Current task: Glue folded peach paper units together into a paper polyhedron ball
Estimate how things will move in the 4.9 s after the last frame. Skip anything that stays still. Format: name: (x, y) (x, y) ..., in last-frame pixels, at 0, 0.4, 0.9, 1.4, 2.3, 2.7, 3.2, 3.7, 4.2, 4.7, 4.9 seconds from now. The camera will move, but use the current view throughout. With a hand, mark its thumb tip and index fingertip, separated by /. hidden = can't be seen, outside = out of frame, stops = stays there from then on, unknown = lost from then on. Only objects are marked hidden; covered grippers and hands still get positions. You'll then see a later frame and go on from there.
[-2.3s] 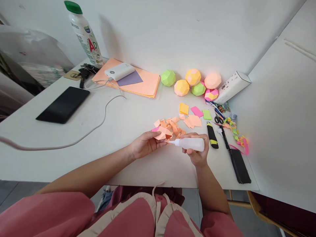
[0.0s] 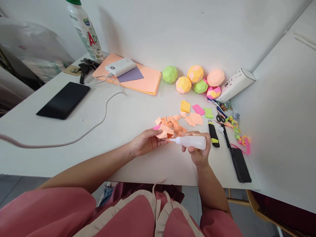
small white glue bottle: (192, 142) (192, 141) (192, 141) (191, 142) (206, 122) (197, 128) stops
left hand: (163, 131)/(169, 130) (163, 131)/(169, 130) (163, 131)/(169, 130) (163, 131)/(169, 130) (159, 128)/(163, 126) (159, 126)/(161, 125) (161, 127)/(164, 126) (162, 128)/(165, 128) (163, 128)/(165, 130) stops
right hand: (189, 149)/(195, 139) (190, 149)/(195, 138) (190, 148)/(195, 138) (190, 148)/(195, 138) (203, 125)/(212, 129) (194, 129)/(198, 134) (171, 142)/(171, 137) (171, 141)/(171, 140) stops

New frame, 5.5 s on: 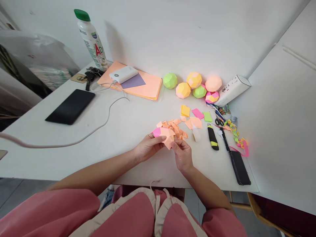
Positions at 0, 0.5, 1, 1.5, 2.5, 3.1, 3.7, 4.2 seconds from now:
folded peach paper unit: hidden hidden hidden hidden (185, 139) (177, 138) (174, 138) (171, 141)
left hand: (167, 136)/(170, 135) (166, 137)/(170, 136) (168, 139)/(172, 138) (166, 141)/(169, 138) (162, 140)/(170, 136) (164, 138)/(170, 134) (162, 135)/(168, 130) (163, 135)/(168, 131)
right hand: (172, 142)/(172, 144) (173, 142)/(172, 146) (172, 142)/(170, 146) (169, 146)/(168, 148) (186, 140)/(185, 141) (178, 142)/(176, 142) (177, 144)/(170, 145) (174, 145)/(168, 147)

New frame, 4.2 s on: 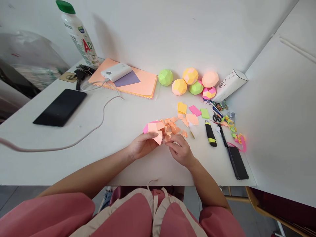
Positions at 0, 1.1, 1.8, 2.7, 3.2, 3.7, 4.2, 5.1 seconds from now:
small white glue bottle: (193, 131) (193, 130) (192, 132) (201, 123) (192, 139) (191, 135) stops
folded peach paper unit: (168, 139) (168, 135) (168, 136) (168, 136) (168, 139) (169, 143) (169, 145) (169, 145)
left hand: (159, 133)/(165, 129) (158, 133)/(164, 124) (159, 133)/(163, 129) (159, 134)/(163, 128) (160, 135)/(166, 132) (161, 138)/(169, 136) stops
right hand: (171, 144)/(164, 145) (191, 132)/(191, 126) (193, 137)/(188, 128) (197, 128)/(202, 122) (190, 144)/(194, 133) (191, 138)/(195, 129) (192, 139)/(195, 129) (192, 134)/(191, 126)

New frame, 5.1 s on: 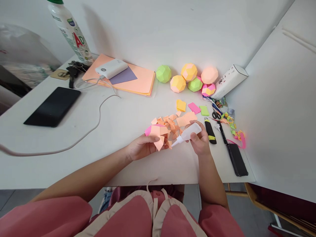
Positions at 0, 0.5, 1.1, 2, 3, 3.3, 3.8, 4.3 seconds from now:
small white glue bottle: (189, 133) (189, 133) (189, 133) (187, 132) (203, 127) (192, 126) (191, 131) hidden
left hand: (160, 139)/(168, 136) (160, 139)/(168, 136) (160, 138)/(168, 134) (159, 138)/(167, 135) (158, 136)/(166, 130) (157, 135)/(164, 129) (157, 135)/(165, 129) (158, 136)/(165, 131)
right hand: (192, 132)/(191, 123) (191, 133)/(191, 123) (192, 133)/(191, 123) (191, 129)/(188, 122) (208, 126)/(203, 125) (188, 130)/(194, 129) (185, 129)/(186, 130) (171, 142)/(171, 143)

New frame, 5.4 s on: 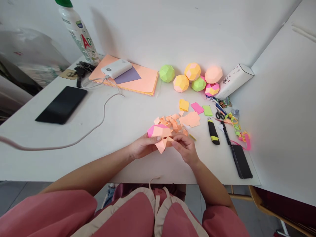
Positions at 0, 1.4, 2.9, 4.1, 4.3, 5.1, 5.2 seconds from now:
unfinished peach and pink paper ball: (159, 135) (160, 136) (159, 134) (163, 131) (163, 131) (170, 145) (168, 150)
left hand: (162, 137)/(169, 135) (164, 143)/(171, 137) (165, 140)/(169, 136) (165, 138)/(167, 139) (165, 136)/(167, 137) (161, 135)/(159, 139) (165, 142)/(167, 140)
right hand: (173, 141)/(173, 146) (171, 143)/(171, 144) (169, 141)/(171, 142) (174, 135)/(171, 140) (174, 138)/(169, 138) (174, 150)/(173, 146) (171, 156)/(168, 151)

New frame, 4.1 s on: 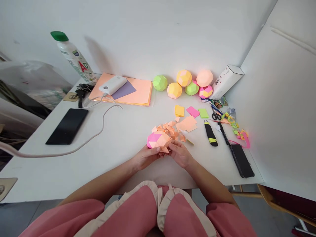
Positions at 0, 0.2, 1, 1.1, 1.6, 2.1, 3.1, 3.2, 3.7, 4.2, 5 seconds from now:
unfinished peach and pink paper ball: (159, 141) (159, 140) (167, 153) (165, 158) (164, 166) (162, 168) (161, 163) (161, 163) (160, 165) stops
left hand: (161, 147)/(164, 148) (161, 146)/(164, 146) (157, 145)/(155, 149) (161, 152)/(163, 149) (165, 163)/(167, 153) (165, 165)/(163, 164) (164, 159)/(158, 160) stops
right hand: (169, 144)/(167, 148) (169, 147)/(166, 146) (171, 158)/(170, 154) (169, 163)/(166, 159) (169, 168)/(172, 164) (168, 171)/(175, 165) (170, 157)/(173, 160) (169, 157)/(173, 160) (169, 159)/(173, 161) stops

